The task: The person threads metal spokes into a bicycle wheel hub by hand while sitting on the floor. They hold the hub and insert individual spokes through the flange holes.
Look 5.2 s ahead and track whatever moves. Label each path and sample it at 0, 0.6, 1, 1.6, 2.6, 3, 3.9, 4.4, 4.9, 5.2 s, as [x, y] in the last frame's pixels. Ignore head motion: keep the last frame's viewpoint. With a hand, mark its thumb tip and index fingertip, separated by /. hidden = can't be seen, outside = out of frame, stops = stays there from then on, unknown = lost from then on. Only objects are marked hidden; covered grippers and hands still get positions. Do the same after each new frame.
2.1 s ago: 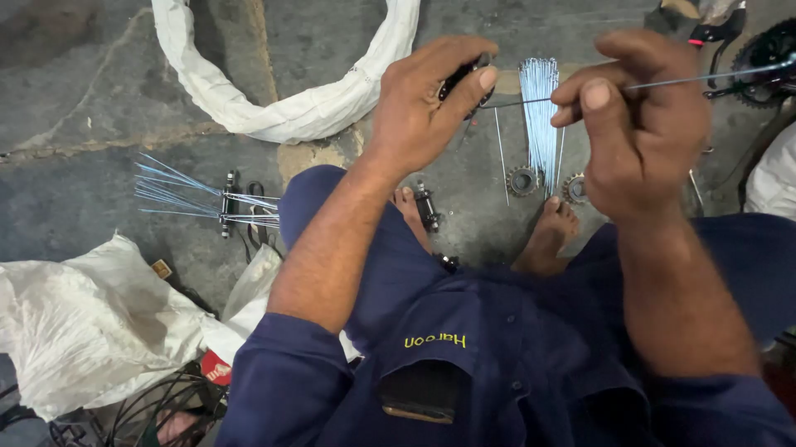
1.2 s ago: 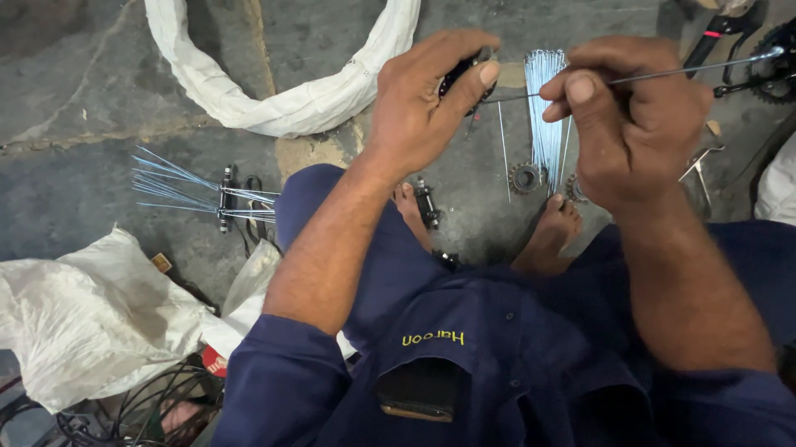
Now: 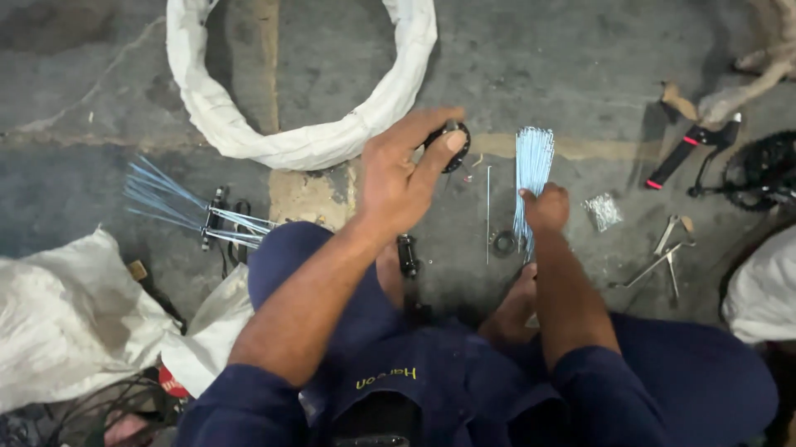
black bicycle wheel hub: [448, 145] [439, 137] [442, 142] [435, 151] [423, 154] [423, 156] [430, 156] [436, 158] [443, 161] [442, 161]
bunch of light blue metal spokes: hidden [552, 171] [556, 163] [557, 173] hidden hidden [627, 214] [621, 206] [562, 210] [612, 205]
left hand: [457, 137]/[457, 114] [460, 130]/[456, 103] [456, 125]/[450, 100] [449, 138]/[446, 113] [437, 141]/[435, 115] [437, 145]/[436, 117] [447, 150]/[446, 123] [452, 154]/[451, 127] [457, 155]/[458, 130] [458, 161]/[460, 133]
right hand: [521, 190]/[545, 191] [542, 192]/[550, 180] [554, 176]/[558, 170] [544, 177]/[538, 177] [749, 325]/[762, 320] [748, 324]/[752, 319] [555, 197]/[548, 190] [561, 193]/[555, 191] [511, 201]/[506, 197] [552, 190]/[545, 184]

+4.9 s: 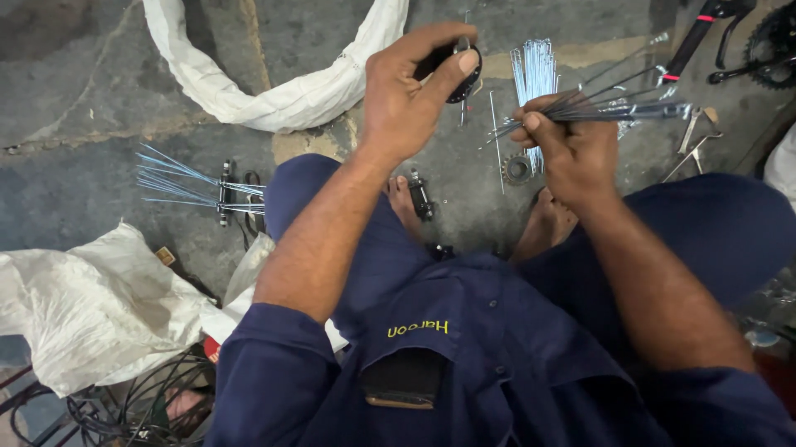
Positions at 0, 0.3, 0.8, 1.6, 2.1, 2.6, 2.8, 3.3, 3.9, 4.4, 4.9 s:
black bicycle wheel hub: [455, 72] [454, 73] [460, 82] [476, 84] [474, 83] [465, 80] [466, 81] [473, 81] [474, 81] [471, 76] [463, 74]
bunch of light blue metal spokes: [591, 112] [649, 89] [645, 89] [605, 106] [603, 108] [608, 92] [689, 57] [698, 45] [680, 69] [642, 78] [725, 53]
left hand: [471, 60]/[468, 34] [472, 67]/[470, 37] [477, 75]/[476, 47] [488, 77]/[494, 51] [487, 74]/[492, 49] [478, 66]/[482, 41] [478, 65]/[485, 43] [484, 67]/[492, 46] [486, 69]/[493, 48] [477, 64]/[488, 41] [477, 59]/[481, 34]
right hand: [532, 114]/[526, 111] [579, 86]/[569, 85] [566, 71]/[563, 68] [547, 71]/[540, 70] [542, 77]/[536, 74] [563, 77]/[556, 67] [625, 53]/[613, 49] [624, 36]/[607, 34] [603, 56]/[592, 52] [570, 71]/[560, 59] [697, 47]/[689, 38]

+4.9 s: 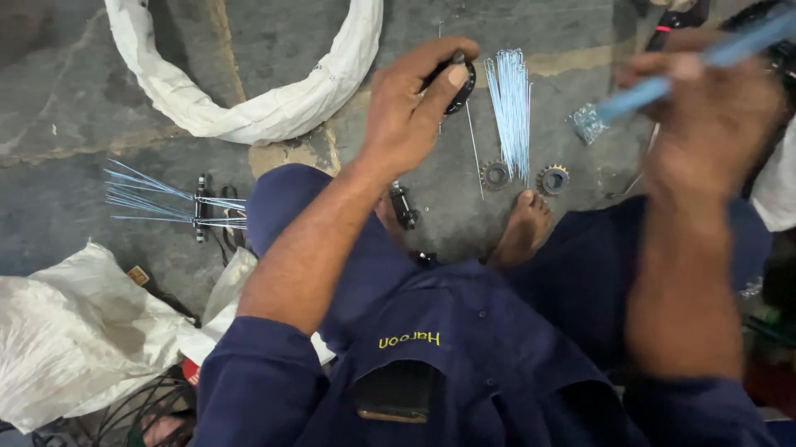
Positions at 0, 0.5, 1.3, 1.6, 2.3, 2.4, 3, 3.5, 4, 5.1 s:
black bicycle wheel hub: [451, 83] [447, 84] [449, 85] [445, 83] [456, 84] [456, 85] [457, 87] [467, 97] stops
bunch of light blue metal spokes: [696, 65] [732, 107] [778, 162] [682, 56] [645, 71] [647, 73] [648, 69] [644, 87] [625, 96] [588, 62]
left hand: [465, 69]/[469, 44] [457, 66]/[460, 39] [460, 68]/[463, 45] [454, 69]/[458, 47] [464, 73]/[472, 51] [466, 73]/[473, 52] [465, 76]/[472, 56] [475, 87]/[489, 69] stops
right hand: [671, 58]/[663, 51] [757, 193]/[750, 191] [782, 174]/[755, 181] [668, 52]/[643, 69] [592, 74]/[590, 77] [589, 78]/[591, 81] [585, 79]/[579, 82] [555, 90]/[555, 93] [544, 86]/[535, 83] [546, 79]/[548, 70]

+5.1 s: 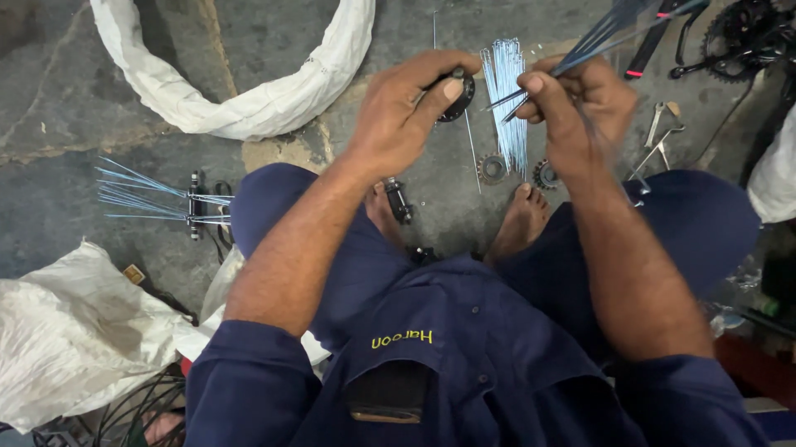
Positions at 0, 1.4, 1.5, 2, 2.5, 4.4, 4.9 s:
black bicycle wheel hub: [451, 94] [453, 104] [449, 104] [441, 80] [445, 87] stops
bunch of light blue metal spokes: [578, 56] [539, 80] [528, 73] [635, 40] hidden [784, 218] [737, 133]
left hand: [460, 84]/[471, 63] [457, 85]/[474, 64] [455, 85]/[471, 62] [448, 67]/[459, 45] [449, 69]/[459, 49] [445, 82]/[454, 59] [446, 76]/[455, 54]
right hand: [535, 75]/[538, 65] [488, 89]/[488, 80] [496, 83]/[502, 75] [621, 77]/[614, 69] outside outside [757, 134]/[742, 129]

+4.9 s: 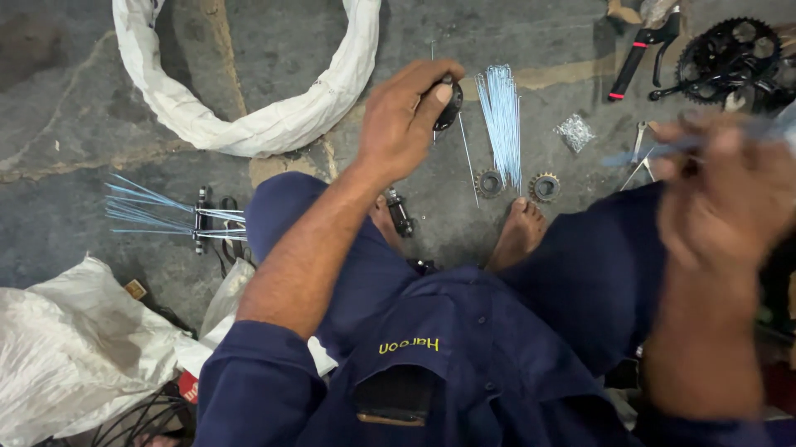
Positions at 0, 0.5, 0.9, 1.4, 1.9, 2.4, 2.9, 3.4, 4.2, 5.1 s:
black bicycle wheel hub: [442, 102] [428, 82] [428, 78] [435, 80] [448, 92] stops
bunch of light blue metal spokes: [709, 140] [504, 106] [500, 125] [549, 54] [603, 54] [584, 59] [565, 71] [511, 107] [501, 76] [497, 85]
left hand: [447, 88]/[455, 69] [432, 70]/[437, 50] [428, 74]/[435, 54] [435, 72]/[444, 54] [450, 80]/[458, 60] [443, 83]/[451, 63] [448, 83]/[457, 64] [444, 85]/[455, 64] [440, 84]/[452, 67] [446, 85]/[461, 67]
right hand: [727, 140]/[714, 136] [484, 134]/[488, 141] [500, 143]/[507, 147] [502, 84]/[504, 83] [548, 69]/[536, 68] [534, 73]/[526, 71] [507, 84]/[501, 80] [476, 104]/[479, 104] [479, 111]/[486, 104] [477, 96]/[483, 93]

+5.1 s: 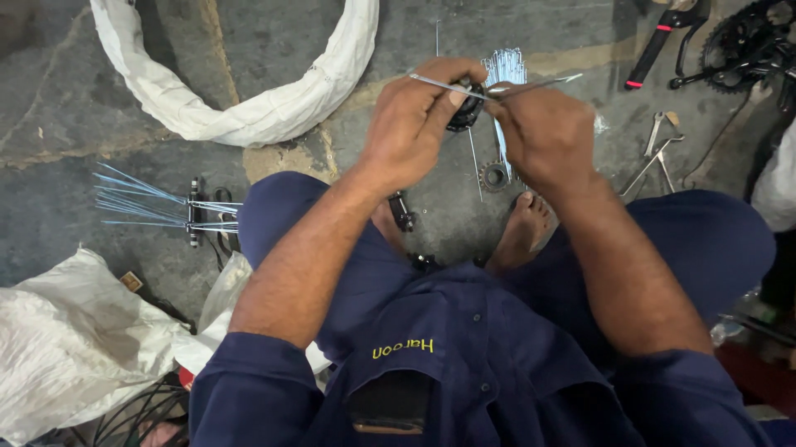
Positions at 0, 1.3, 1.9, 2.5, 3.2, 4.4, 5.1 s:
black bicycle wheel hub: [461, 104] [469, 108] [470, 104] [433, 93] [419, 93] [426, 119] [442, 99]
bunch of light blue metal spokes: [516, 89] [592, 68] hidden hidden hidden hidden hidden
single metal spoke: hidden hidden hidden hidden [604, 28] [563, 45] hidden
left hand: [461, 91]/[478, 71] [468, 94]/[486, 80] [470, 92]/[488, 75] [456, 93]/[450, 70] [454, 87]/[428, 68] [452, 108]/[442, 82] [464, 82]/[454, 59]
right hand: [494, 101]/[500, 97] [551, 74]/[555, 64] [510, 93]/[523, 56] [537, 148]/[538, 144] [540, 73]/[559, 57] [507, 82]/[523, 65] [573, 25]/[571, 18]

